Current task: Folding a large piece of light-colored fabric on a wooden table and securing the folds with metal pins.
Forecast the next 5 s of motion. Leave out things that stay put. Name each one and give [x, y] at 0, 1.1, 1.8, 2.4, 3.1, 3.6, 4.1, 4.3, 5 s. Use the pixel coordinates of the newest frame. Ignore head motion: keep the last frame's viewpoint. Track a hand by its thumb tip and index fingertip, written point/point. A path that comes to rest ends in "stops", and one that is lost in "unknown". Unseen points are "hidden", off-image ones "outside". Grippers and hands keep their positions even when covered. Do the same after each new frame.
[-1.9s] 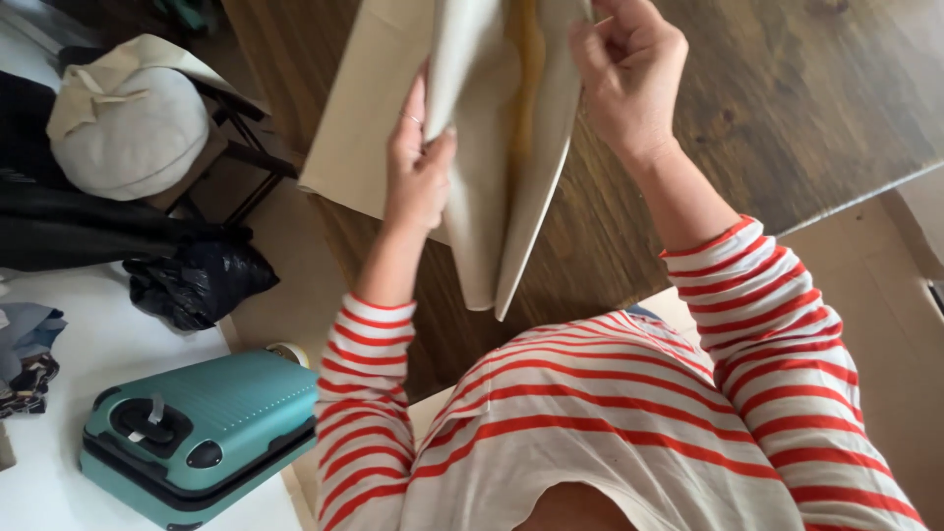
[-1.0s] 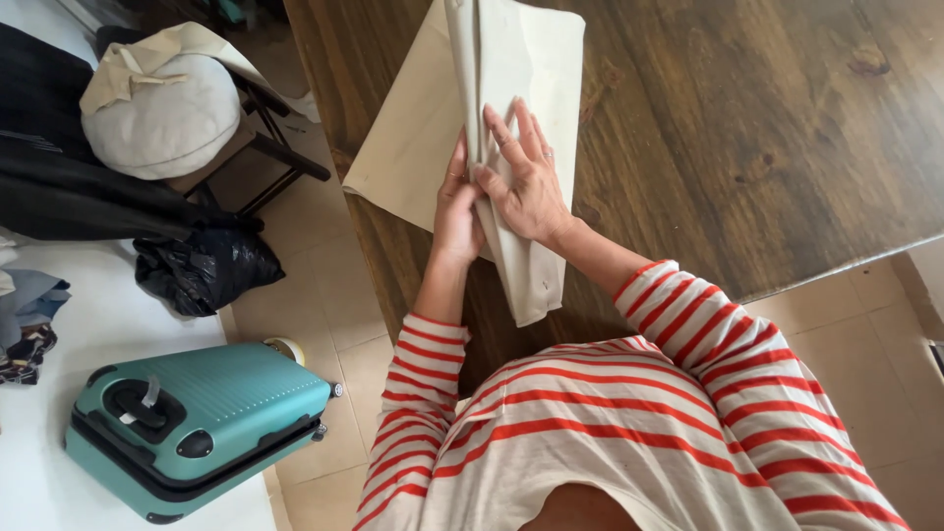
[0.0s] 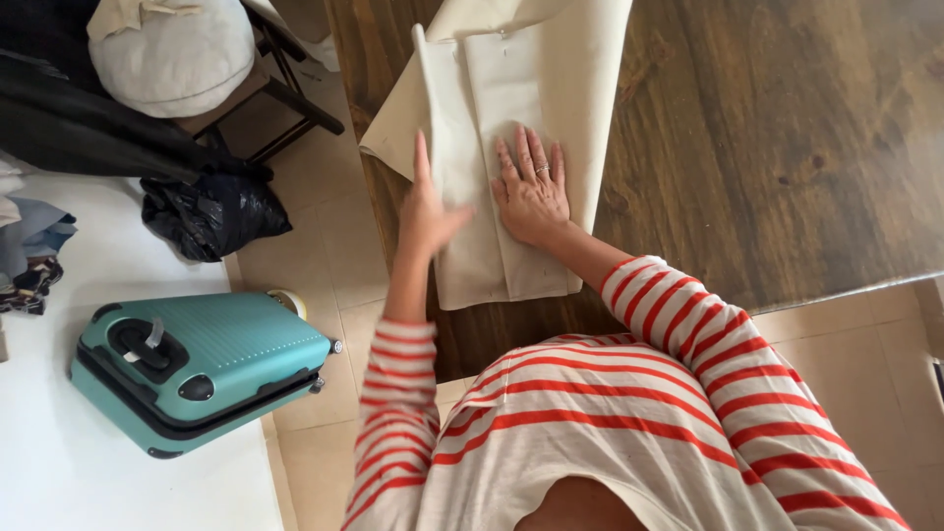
large cream fabric: [494, 133] [490, 138] [491, 143] [493, 135] [658, 107] [704, 101] [673, 116] [704, 120] [676, 156]
metal sewing pin: hidden hidden hidden hidden hidden hidden [813, 75] [812, 74] [855, 44]
left hand: [472, 213]/[416, 129] [465, 272]/[442, 247] [512, 289]/[513, 251] [546, 292]/[508, 240] [705, 318]/[710, 221] [641, 236]/[658, 214] [531, 181]/[549, 150] [670, 206]/[636, 167] [567, 236]/[570, 212]
right hand: [491, 183]/[498, 142] [491, 194]/[496, 126] [507, 154]/[503, 133] [533, 114]/[534, 111] [903, 133]/[896, 130] [898, 27]/[903, 10] [828, 72]/[831, 63] [823, 69]/[827, 61] [867, 30]/[877, 18]

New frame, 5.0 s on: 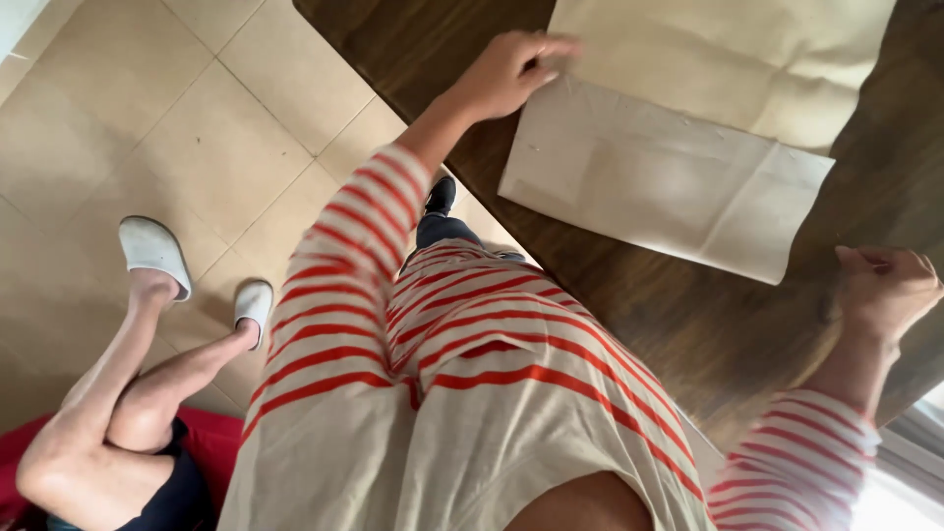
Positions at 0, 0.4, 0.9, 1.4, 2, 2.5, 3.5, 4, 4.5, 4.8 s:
large cream fabric: [701, 96] [701, 96] [701, 96] [697, 152] [646, 203] [660, 194] [774, 82] [733, 22] [598, 38] [607, 35]
metal sewing pin: [831, 236] [852, 247] stops
metal sewing pin: [534, 148] [537, 157] hidden hidden [856, 224] stops
left hand: [552, 75]/[581, 60] [528, 110]/[565, 90] [546, 130]/[568, 60] [586, 265]/[575, 269] [498, 222]/[482, 194] [498, 227]/[477, 221] outside unknown
right hand: [843, 246]/[858, 245] [525, 158]/[544, 156] [810, 233]/[819, 237] outside/[866, 184] [728, 300]/[778, 310] [745, 304]/[766, 299] outside outside [639, 300]/[633, 320] [609, 226]/[666, 200]

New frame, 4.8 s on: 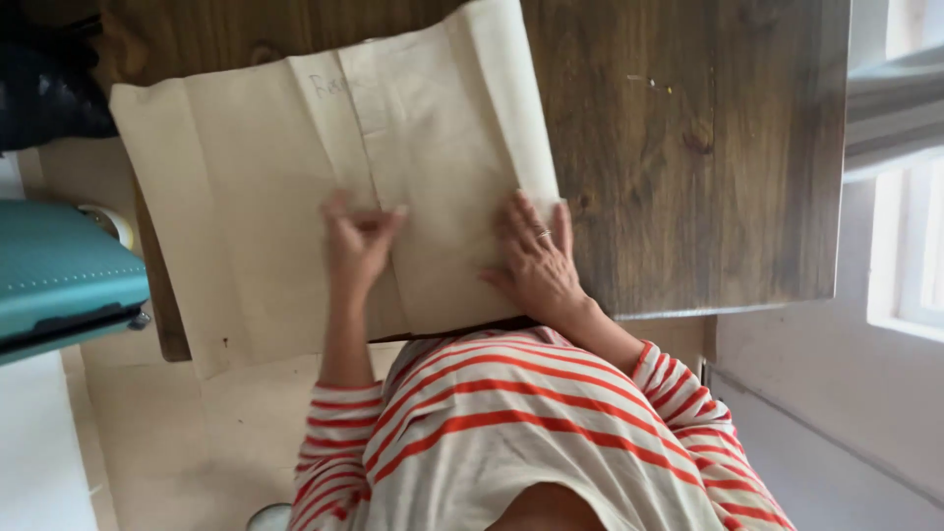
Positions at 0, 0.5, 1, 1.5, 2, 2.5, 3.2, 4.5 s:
large cream fabric: [339, 184] [407, 179] [384, 185] stops
left hand: [395, 209]/[335, 192] [635, 133]/[628, 130] [569, 132]/[567, 140] [540, 130]/[534, 133] [533, 124]/[529, 124] [538, 122]/[526, 122] [542, 89]/[524, 64] [531, 60]/[508, 24]
right hand: [483, 275]/[495, 222] [622, 250]/[641, 183] [637, 266]/[614, 231] [653, 284]/[630, 236] [633, 293]/[609, 243] [535, 82]/[548, 26] [539, 73]/[544, 34] [571, 61]/[572, 64]

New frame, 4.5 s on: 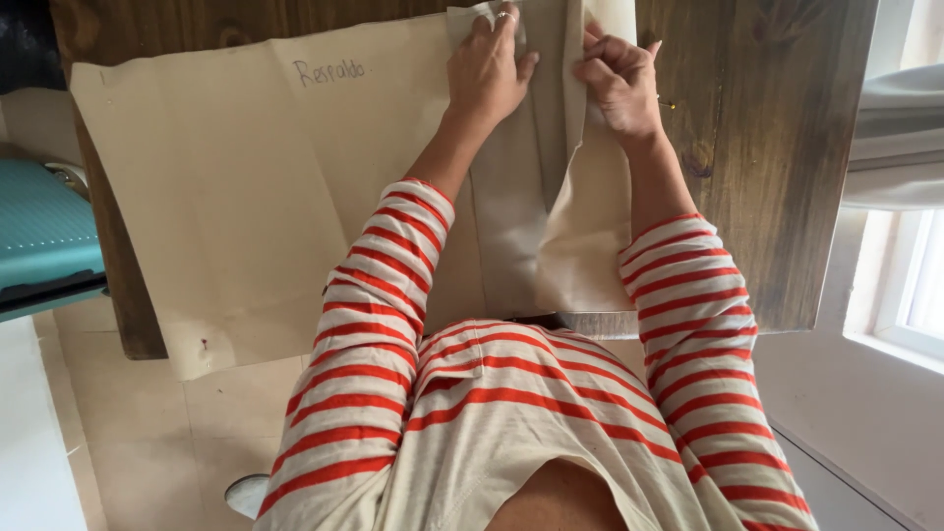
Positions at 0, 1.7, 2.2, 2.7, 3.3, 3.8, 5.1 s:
large cream fabric: [369, 180] [375, 189] [392, 179] [365, 167] [365, 167] [365, 167] [344, 172]
metal sewing pin: [650, 89] [650, 89] [650, 89] [650, 89] [650, 89] [681, 59] outside
right hand: [576, 66]/[576, 69] [551, 278]/[583, 219] [534, 256]/[563, 202] [550, 273]/[579, 224] [617, 207]/[626, 199] [684, 62]/[696, 74] [619, 10]/[616, 10]

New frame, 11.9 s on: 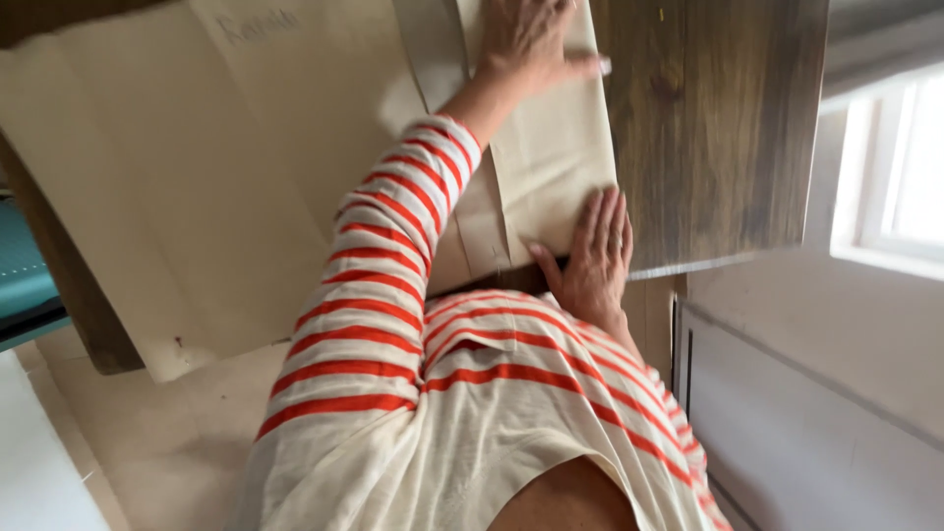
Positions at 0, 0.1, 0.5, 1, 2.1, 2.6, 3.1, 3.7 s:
large cream fabric: [325, 162] [325, 162] [325, 162] [325, 162] [554, 62] [471, 104] [350, 181] [330, 154]
right hand: [531, 247]/[596, 197] [533, 244]/[596, 195] [612, 285]/[609, 241] unknown

